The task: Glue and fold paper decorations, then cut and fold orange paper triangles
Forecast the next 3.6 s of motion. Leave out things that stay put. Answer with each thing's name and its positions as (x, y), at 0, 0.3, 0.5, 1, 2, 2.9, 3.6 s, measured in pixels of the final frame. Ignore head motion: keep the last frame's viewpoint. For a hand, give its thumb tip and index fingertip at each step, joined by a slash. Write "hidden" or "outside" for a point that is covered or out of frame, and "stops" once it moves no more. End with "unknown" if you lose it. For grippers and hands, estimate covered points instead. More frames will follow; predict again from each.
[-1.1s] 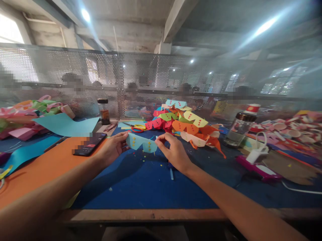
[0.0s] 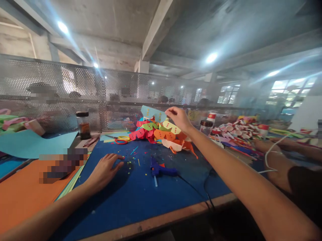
light blue paper glasses decoration: (153, 114) (159, 108) (158, 108) (159, 110) (156, 112) (134, 131) (127, 155)
left hand: (124, 163)/(126, 160) (123, 163)/(125, 163) (123, 163)/(125, 164) (124, 163)/(124, 166) (124, 164)/(125, 165) (111, 150)/(110, 149) unknown
right hand: (166, 111)/(166, 114) (167, 104)/(168, 104) (166, 104)/(167, 103) (166, 107)/(168, 105) (164, 109)/(166, 107) (145, 124)/(145, 126) (148, 137)/(146, 140)

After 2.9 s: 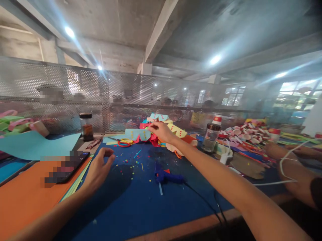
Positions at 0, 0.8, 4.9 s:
light blue paper glasses decoration: (137, 135) (130, 160) hidden
right hand: (149, 128)/(149, 129) (152, 141)/(150, 144) unknown

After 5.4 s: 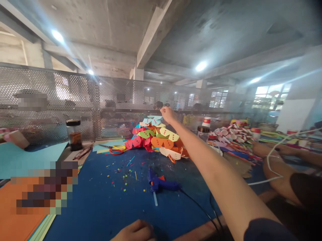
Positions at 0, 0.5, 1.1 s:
right hand: (159, 111)/(162, 110) (155, 135)/(154, 138) (158, 154)/(157, 156)

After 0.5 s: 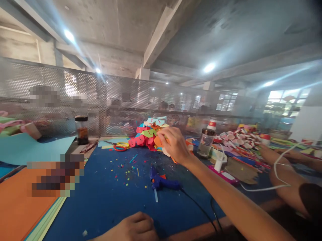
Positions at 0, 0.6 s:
left hand: outside (138, 239)/outside
right hand: (160, 134)/(158, 137) (162, 153)/(160, 155)

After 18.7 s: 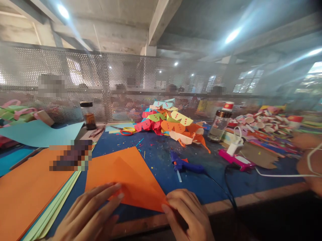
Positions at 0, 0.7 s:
right hand: (170, 203)/(168, 211) (170, 208)/(170, 217)

